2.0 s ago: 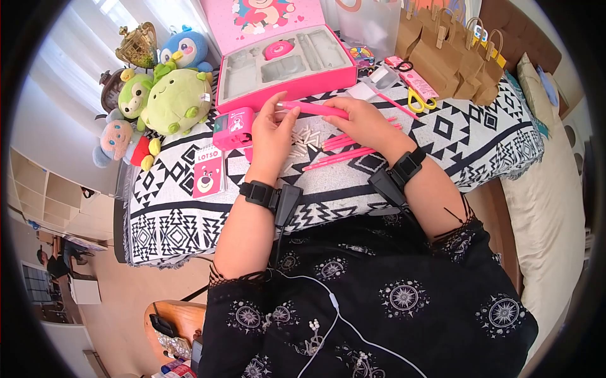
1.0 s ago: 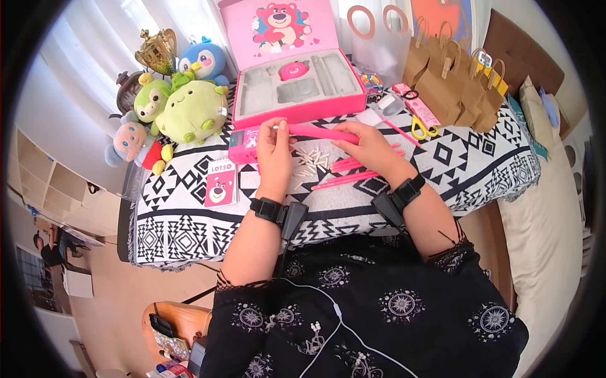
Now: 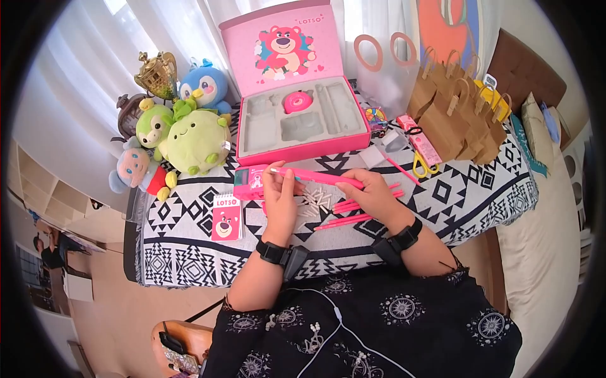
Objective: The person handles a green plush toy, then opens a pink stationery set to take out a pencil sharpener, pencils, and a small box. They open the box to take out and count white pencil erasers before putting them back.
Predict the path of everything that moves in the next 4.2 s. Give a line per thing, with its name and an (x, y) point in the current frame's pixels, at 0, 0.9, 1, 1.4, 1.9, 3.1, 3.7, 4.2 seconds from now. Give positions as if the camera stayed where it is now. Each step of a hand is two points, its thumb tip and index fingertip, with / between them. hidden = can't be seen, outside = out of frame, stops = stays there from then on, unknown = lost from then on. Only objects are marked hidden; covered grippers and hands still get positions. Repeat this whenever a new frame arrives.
pink pen-shaped electric eraser: (321, 178) (333, 159) (337, 126) (334, 102) (324, 105) (325, 107) (326, 112) (326, 112)
left hand: (289, 170)/(285, 161) (305, 178)/(308, 171) (316, 185)/(318, 181) (330, 198)/(328, 194) (333, 200)/(331, 195) (333, 201)/(331, 195) (276, 198)/(269, 175) (259, 218)/(261, 195)
right hand: (339, 186)/(340, 183) (342, 179)/(333, 155) (342, 144)/(337, 120) (330, 107)/(332, 94) (323, 125)/(328, 104) (321, 132)/(327, 113) (362, 155)/(362, 128) (408, 211)/(406, 172)

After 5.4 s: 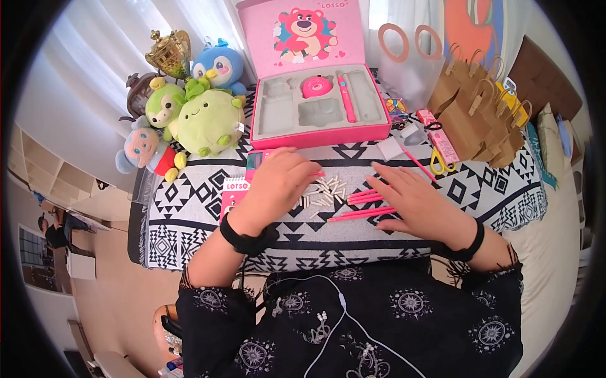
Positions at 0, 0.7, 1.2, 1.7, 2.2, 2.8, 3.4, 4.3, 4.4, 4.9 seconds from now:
pink pencil sharpener: (259, 163) (274, 164) (268, 159) (339, 177) (347, 186) (351, 189) stops
small pink battery cover: (318, 174) (356, 158) (364, 150) (371, 146) (371, 144) (355, 173) (347, 182) (351, 180) stops
left hand: (313, 180)/(316, 171) (281, 182)/(276, 147) (278, 175)/(261, 145) (332, 166)/(346, 168) (352, 207)/(347, 163) stops
right hand: (381, 227)/(371, 179) (355, 158)/(350, 154) (363, 155)/(361, 140) (371, 147)/(368, 133) (372, 150)/(373, 127) (362, 177)/(358, 160) (349, 194)/(348, 168) (348, 194)/(352, 169) (349, 195)/(353, 168) (350, 191)/(358, 169)

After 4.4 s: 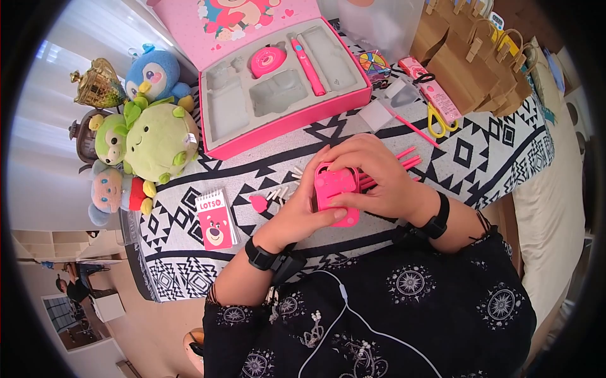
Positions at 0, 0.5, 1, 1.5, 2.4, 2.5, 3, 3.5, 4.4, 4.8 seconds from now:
pink pencil sharpener: (337, 194) (337, 193) (337, 193) (337, 193) (312, 167) (319, 167) (287, 114) (286, 85) (287, 91) (281, 92)
left hand: (344, 214)/(328, 152) (344, 211)/(326, 148) (345, 211)/(327, 148) (345, 211)/(327, 150) (330, 193)/(279, 136) (328, 190)/(282, 135) (291, 142)/(261, 83) (285, 108)/(280, 60) (295, 106)/(282, 75) (309, 151)/(300, 102)
right hand: (335, 202)/(332, 170) (335, 195)/(340, 170) (335, 190)/(333, 159) (338, 179)/(329, 156) (342, 208)/(325, 138) (340, 206)/(326, 137) (344, 187)/(332, 129) (343, 178)/(333, 129) (337, 172)/(330, 133) (349, 154)/(337, 127)

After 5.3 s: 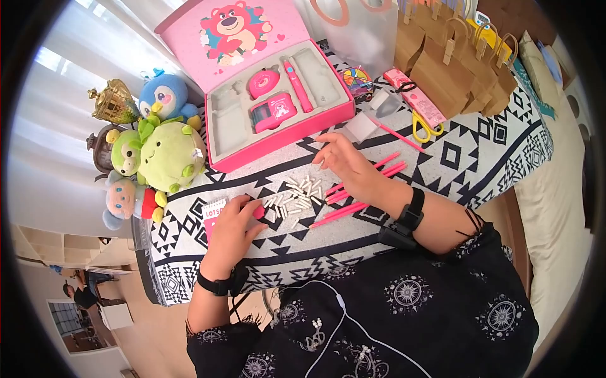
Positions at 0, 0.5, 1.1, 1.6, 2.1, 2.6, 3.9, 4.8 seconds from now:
small pink strawberry-shaped eraser: (258, 211) (224, 156) (235, 85) (235, 89) (236, 88) hidden hidden (238, 88)
left hand: (263, 227)/(259, 204) (229, 159)/(225, 155) (232, 85)/(232, 81) (231, 86)/(231, 81) (234, 89)/(230, 89) (241, 85)/(236, 88) (240, 87)/(237, 86) (249, 103)/(242, 95)
right hand: (326, 157)/(317, 141) (325, 157)/(316, 145) (323, 158)/(316, 145) (322, 159)/(315, 145) (321, 159)/(315, 147) (321, 160)/(315, 148) (320, 162)/(315, 152) (319, 164)/(314, 155)

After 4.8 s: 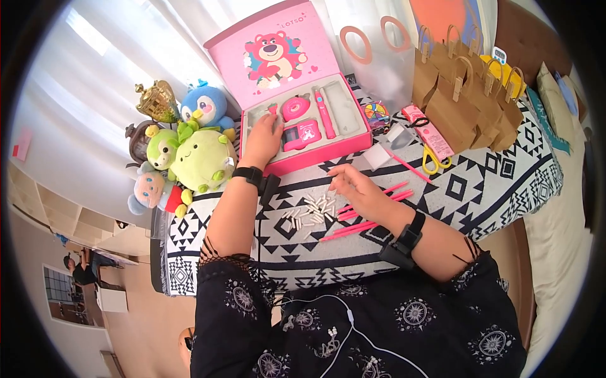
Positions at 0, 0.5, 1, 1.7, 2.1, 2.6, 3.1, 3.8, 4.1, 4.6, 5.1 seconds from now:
small clear plastic hinged box: (388, 146) (388, 146) (388, 146) (388, 146) (388, 146) (388, 146) (388, 145) (388, 144) (386, 143) (374, 139) (354, 175)
left hand: (281, 125)/(275, 116) (284, 154)/(270, 140) (353, 228)/(342, 196) (354, 230)/(345, 202) (352, 225)/(342, 202) (344, 215)/(340, 201) (326, 205)/(324, 199) (330, 215)/(321, 193) (330, 213)/(321, 197) (316, 199)/(312, 196) (323, 205)/(313, 198)
right hand: (334, 183)/(331, 176) (340, 169)/(334, 171) (353, 151)/(342, 159) (349, 145)/(342, 153) (348, 144)/(341, 152) (348, 145)/(340, 152) (374, 132)/(374, 128) (392, 140)/(411, 121) (394, 137)/(414, 114) (387, 126)/(409, 111) (350, 139)/(331, 142)

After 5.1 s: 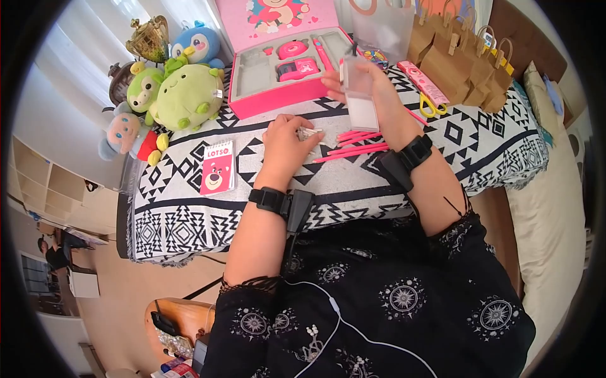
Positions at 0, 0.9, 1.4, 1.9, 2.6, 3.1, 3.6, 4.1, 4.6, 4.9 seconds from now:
small clear plastic hinged box: (360, 96) (338, 122) (335, 126) (326, 140) (342, 121) (341, 123) (340, 124) (336, 138) (342, 125) (341, 125)
white eraser refill: hidden (308, 129) (302, 118) (316, 127) (331, 109) (330, 110) (328, 112) hidden hidden hidden
white eraser refill: hidden hidden hidden hidden hidden (310, 130) (305, 118) (321, 129) (328, 118) (328, 118)
left hand: (320, 136)/(308, 129) (311, 133)/(306, 125) (301, 119)/(298, 113) (316, 128)/(314, 122) (313, 135)/(309, 124) (310, 132)/(306, 126) (303, 120)/(301, 116) (316, 127)/(315, 121) (315, 135)/(309, 127) (314, 136)/(309, 131)
right hand: (358, 61)/(336, 66) (337, 79)/(320, 101) (331, 81)/(318, 97) (321, 95)/(308, 111) (339, 75)/(322, 98) (337, 77)/(321, 99) (333, 79)/(319, 102) (324, 92)/(310, 112) (335, 77)/(318, 100) (334, 77)/(318, 100)

